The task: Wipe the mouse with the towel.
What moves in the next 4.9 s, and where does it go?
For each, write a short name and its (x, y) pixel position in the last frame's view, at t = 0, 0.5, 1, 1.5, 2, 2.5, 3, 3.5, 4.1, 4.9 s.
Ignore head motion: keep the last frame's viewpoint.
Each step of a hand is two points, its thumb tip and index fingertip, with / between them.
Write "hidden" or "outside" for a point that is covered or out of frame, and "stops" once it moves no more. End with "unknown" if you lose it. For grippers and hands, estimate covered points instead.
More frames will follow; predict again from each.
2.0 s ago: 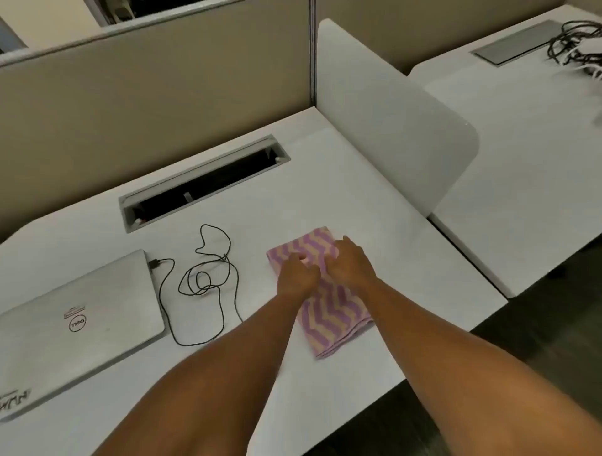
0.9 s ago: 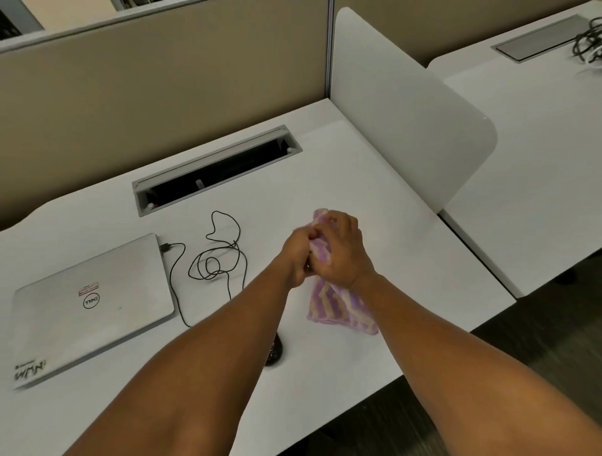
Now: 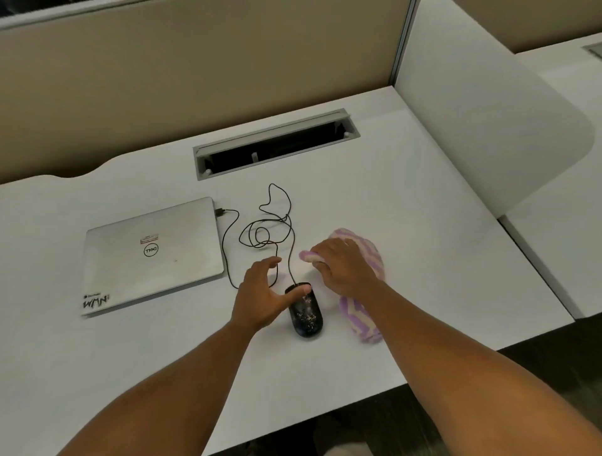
pink and cream zigzag towel: (363, 282) (363, 285) (369, 292) (372, 291) (367, 297) (352, 306) (350, 306) (347, 306) stops
left hand: (308, 287)/(281, 259) (318, 333)/(290, 284) (320, 336)/(288, 283) (316, 335)/(286, 283) (316, 336)/(286, 283) (315, 337)/(286, 283) (315, 337)/(286, 283) (316, 337)/(287, 283) (316, 337)/(281, 281) (316, 337)/(286, 284)
right hand: (318, 260)/(312, 252) (312, 278)/(301, 267) (307, 286)/(304, 271) (321, 293)/(311, 288) (314, 289)/(306, 287) (303, 292)/(297, 295) (300, 295)/(294, 296) (300, 294)/(292, 294) (299, 283)/(291, 277) (287, 291)/(288, 287)

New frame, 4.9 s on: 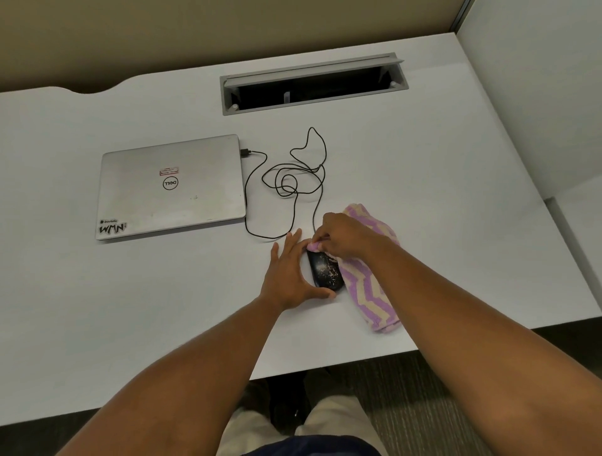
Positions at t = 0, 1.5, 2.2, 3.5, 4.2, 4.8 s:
pink and cream zigzag towel: (370, 270) (370, 279) (376, 277) (368, 277) (383, 289) (385, 289)
right hand: (312, 244)/(311, 240) (318, 262)/(313, 258) (330, 243)/(326, 239) (325, 243)/(322, 239) (341, 259)/(332, 256) (342, 257)/(335, 251)

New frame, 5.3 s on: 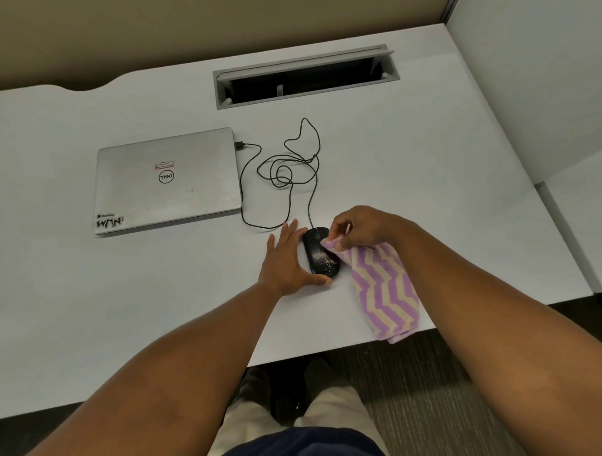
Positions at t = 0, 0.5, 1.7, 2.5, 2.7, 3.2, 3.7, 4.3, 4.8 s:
pink and cream zigzag towel: (383, 278) (376, 277) (368, 271) (363, 271) (360, 271) (370, 270) (369, 271) (378, 275) (372, 278)
right hand: (336, 248)/(329, 240) (329, 249)/(321, 247) (317, 245)/(311, 243) (307, 253)/(305, 250) (306, 260)/(302, 258) (317, 250)/(311, 247) (318, 254)/(312, 251) (346, 275)/(338, 277) (321, 276)/(315, 273)

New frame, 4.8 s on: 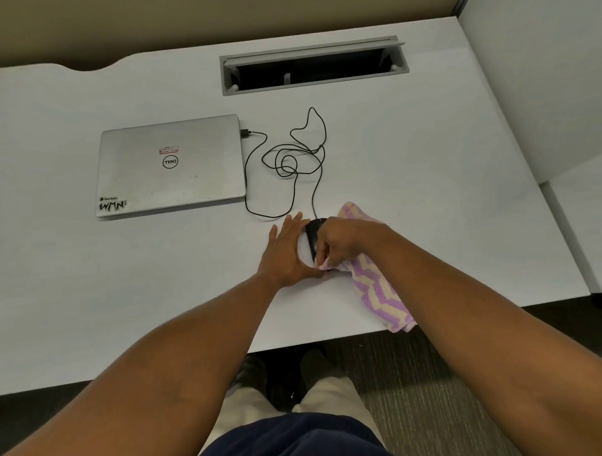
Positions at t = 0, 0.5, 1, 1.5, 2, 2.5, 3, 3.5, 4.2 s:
pink and cream zigzag towel: (374, 270) (387, 265) (391, 271) (389, 272) (372, 257) (372, 258) (367, 254) (366, 256) (356, 255)
right hand: (323, 266)/(317, 264) (338, 238)/(335, 234) (355, 259)/(345, 260) (349, 262)/(338, 263) (323, 225)/(324, 220) (324, 223)/(323, 218) (320, 215)/(318, 213) stops

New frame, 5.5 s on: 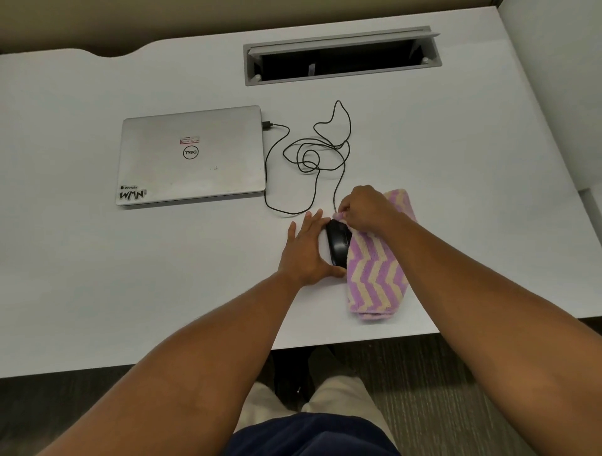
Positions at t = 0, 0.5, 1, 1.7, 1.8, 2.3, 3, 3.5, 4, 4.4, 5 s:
right hand: (336, 213)/(340, 211) (338, 215)/(339, 212) (339, 220)/(341, 217) (342, 219)/(344, 216) (341, 218)/(345, 216) (344, 218)/(351, 217) (338, 228)/(337, 223) (344, 225)/(346, 222) (334, 234)/(332, 231) (327, 223)/(328, 219) (329, 219)/(332, 214)

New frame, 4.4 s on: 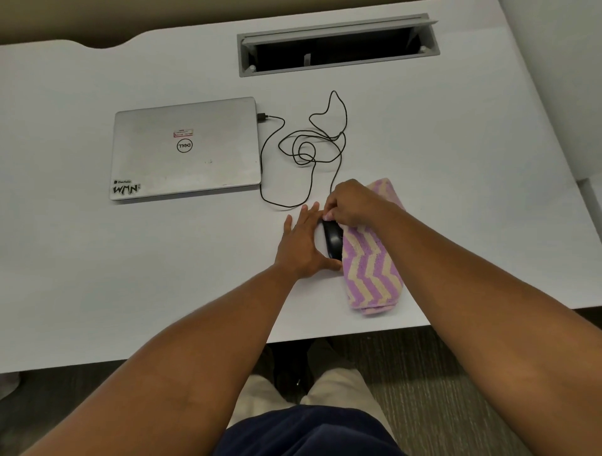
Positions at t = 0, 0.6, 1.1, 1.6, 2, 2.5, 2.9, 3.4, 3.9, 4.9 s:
pink and cream zigzag towel: (370, 250) (372, 249) (382, 251) (372, 249) (374, 257) (385, 253) (377, 254) (397, 267) (386, 255) (385, 254)
right hand: (323, 215)/(325, 212) (325, 212)/(328, 207) (345, 206)/(352, 206) (323, 221)/(325, 219) (324, 248)/(322, 245) (339, 226)/(338, 221) (331, 230)/(326, 228) (355, 265)/(350, 260) (345, 214)/(341, 210) (342, 218)/(341, 215)

